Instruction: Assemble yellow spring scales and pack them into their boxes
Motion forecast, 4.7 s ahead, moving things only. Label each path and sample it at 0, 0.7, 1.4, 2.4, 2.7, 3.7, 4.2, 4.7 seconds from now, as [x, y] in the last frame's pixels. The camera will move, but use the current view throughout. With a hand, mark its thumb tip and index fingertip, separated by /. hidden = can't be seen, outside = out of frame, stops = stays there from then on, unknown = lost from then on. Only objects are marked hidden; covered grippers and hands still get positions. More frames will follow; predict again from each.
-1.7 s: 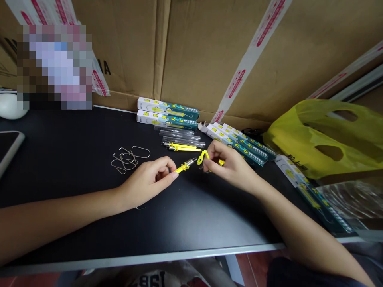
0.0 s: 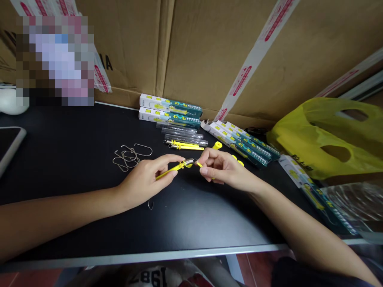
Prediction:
flat yellow slotted connector: [202, 167] [194, 172] [192, 178] [191, 177] [188, 174] [190, 177] [187, 176] [185, 176]
left hand: [174, 173]/[184, 161] [182, 174]/[181, 178] [181, 170]/[177, 181] [182, 169]/[178, 179] [182, 170]/[179, 179] [182, 170]/[181, 178] [182, 170]/[180, 178] [183, 170]/[178, 181]
right hand: [200, 170]/[202, 168] [194, 170]/[195, 171] [189, 173]/[189, 171] [187, 174]/[189, 172] [186, 176]/[190, 173] [185, 175]/[190, 173] [183, 177]/[189, 174] [182, 183]/[187, 173]

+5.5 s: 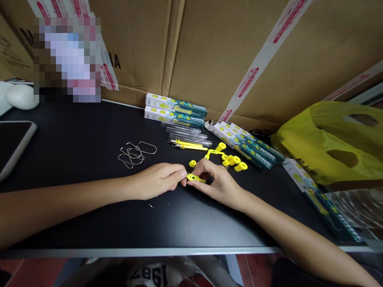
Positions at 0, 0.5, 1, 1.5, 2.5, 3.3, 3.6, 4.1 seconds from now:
yellow scale rod with spring and hook: hidden hidden [179, 184] [164, 184] [159, 183] [160, 182] [160, 184] [163, 187]
flat yellow slotted connector: [196, 178] [194, 178] [199, 169] [195, 162] [194, 160] [193, 158] [194, 160] [198, 160]
clear plastic tube: hidden hidden hidden [194, 141] [230, 132] [227, 139] [217, 147] [211, 152]
left hand: [188, 172]/[185, 187] [190, 176]/[180, 191] [190, 176]/[191, 187] [186, 168]/[191, 177] [185, 164]/[185, 173] [184, 161]/[184, 170] [184, 165]/[184, 171] [182, 176]/[192, 161]
right hand: [189, 183]/[196, 181] [193, 180]/[196, 181] [201, 168]/[198, 167] [211, 143]/[210, 141] [263, 119]/[253, 127] [260, 122]/[252, 129] [247, 131]/[239, 134] [241, 130]/[229, 132]

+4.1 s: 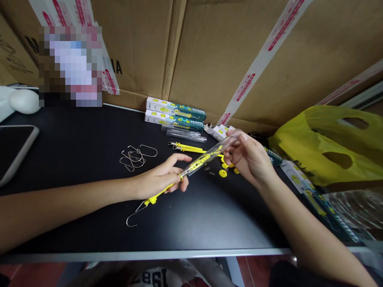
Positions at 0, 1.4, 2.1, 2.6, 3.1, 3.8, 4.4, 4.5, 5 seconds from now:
yellow scale rod with spring and hook: [165, 190] [185, 175] [206, 160] [206, 159] [210, 163] [210, 164] [207, 167] [206, 167] [203, 169]
flat yellow slotted connector: [199, 163] [226, 149] [249, 136] [248, 135] [263, 138] [267, 138] [263, 146] [260, 146] [254, 147]
clear plastic tube: [211, 155] [235, 145] [260, 130] [249, 134] [233, 151] [234, 152] [229, 157] [228, 157] [222, 159]
left hand: [183, 178]/[193, 163] [192, 167]/[194, 165] [189, 172]/[186, 174] [189, 170]/[190, 178] [194, 169]/[188, 184] [194, 173]/[190, 184] [193, 177]/[185, 186] [193, 177]/[186, 186] [195, 177]/[180, 187]
right hand: [239, 134]/[228, 136] [210, 161]/[202, 154] [232, 145]/[224, 139] [223, 152]/[222, 141] [206, 173]/[207, 161] [203, 173]/[204, 163] [198, 178]/[200, 167] [198, 178]/[200, 167] [195, 178]/[197, 168]

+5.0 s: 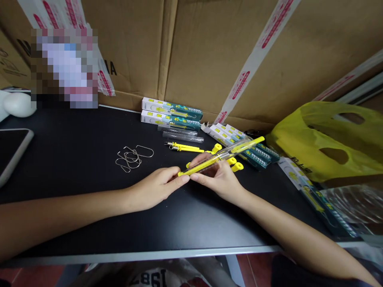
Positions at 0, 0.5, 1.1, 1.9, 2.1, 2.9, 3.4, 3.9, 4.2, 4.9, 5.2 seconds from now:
yellow scale rod with spring and hook: [198, 168] [196, 167] [186, 152] [183, 151] [183, 151] [183, 152] [183, 152] [180, 151] [180, 150] stops
flat yellow slotted connector: [248, 145] [244, 151] [230, 136] [223, 143] [223, 144] [223, 147] [224, 148] [221, 149] [221, 149] [219, 150] [218, 148]
clear plastic tube: [217, 158] [215, 159] [202, 146] [199, 147] [199, 147] [199, 150] [200, 149] [196, 150] [196, 149] stops
small metal spring: hidden hidden [209, 172] [238, 144] [238, 143] [235, 146] [230, 147] hidden hidden hidden hidden
left hand: [190, 176]/[176, 187] [186, 172]/[182, 181] [173, 158]/[172, 166] [168, 152]/[168, 162] [168, 152]/[169, 162] [169, 153]/[169, 164] [168, 153]/[169, 163] [165, 146]/[163, 157] [165, 146]/[163, 157] [165, 143]/[164, 155] [164, 142]/[164, 154]
right hand: [190, 178]/[192, 167] [189, 175]/[188, 167] [213, 171]/[213, 168] [235, 147]/[245, 144] [235, 147]/[245, 143] [234, 149]/[241, 145] [231, 151]/[234, 147] [231, 155]/[235, 149] [230, 154]/[233, 150] [227, 156]/[228, 150] [240, 146]/[237, 139]

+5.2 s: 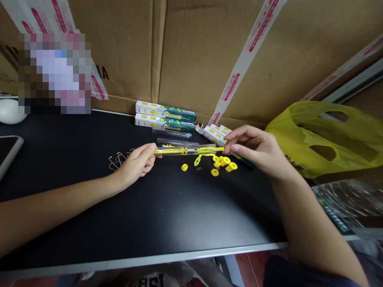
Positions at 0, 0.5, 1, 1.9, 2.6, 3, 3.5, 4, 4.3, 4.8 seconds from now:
flat yellow slotted connector: [209, 150] [210, 151] [209, 149] [208, 148] [207, 149] [205, 150] [204, 151] [204, 148] [204, 149] [202, 146]
yellow cylindrical end plug: [225, 161] [225, 161] [231, 143] [229, 144] [222, 147] [219, 149] [217, 151] [218, 147] stops
right hand: [229, 147]/[227, 141] [224, 162]/[226, 156] [235, 146]/[237, 138] [233, 147]/[234, 140] [226, 150]/[228, 144] [224, 147]/[223, 144] [222, 144]/[216, 147] [222, 150]/[223, 144] [221, 151]/[223, 145] [228, 145]/[224, 141]

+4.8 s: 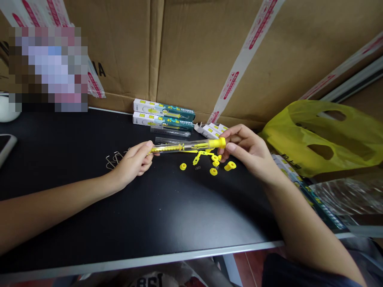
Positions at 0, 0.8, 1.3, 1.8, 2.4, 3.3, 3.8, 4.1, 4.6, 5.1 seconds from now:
round yellow nut: [183, 167] [183, 167] [183, 167] [183, 167] [237, 137] [232, 145] [231, 145] [232, 144] [232, 148] [234, 148]
left hand: [155, 143]/[156, 155] [155, 144]/[157, 156] [155, 141]/[160, 156] [158, 147]/[163, 161] stops
right hand: [227, 144]/[223, 140] [215, 154]/[218, 145] [222, 144]/[221, 144] [190, 169]/[185, 159] [234, 140]/[237, 137] [230, 149]/[234, 144] [229, 147]/[232, 147] [230, 149]/[231, 144] [229, 156]/[231, 149] [232, 153]/[234, 149]

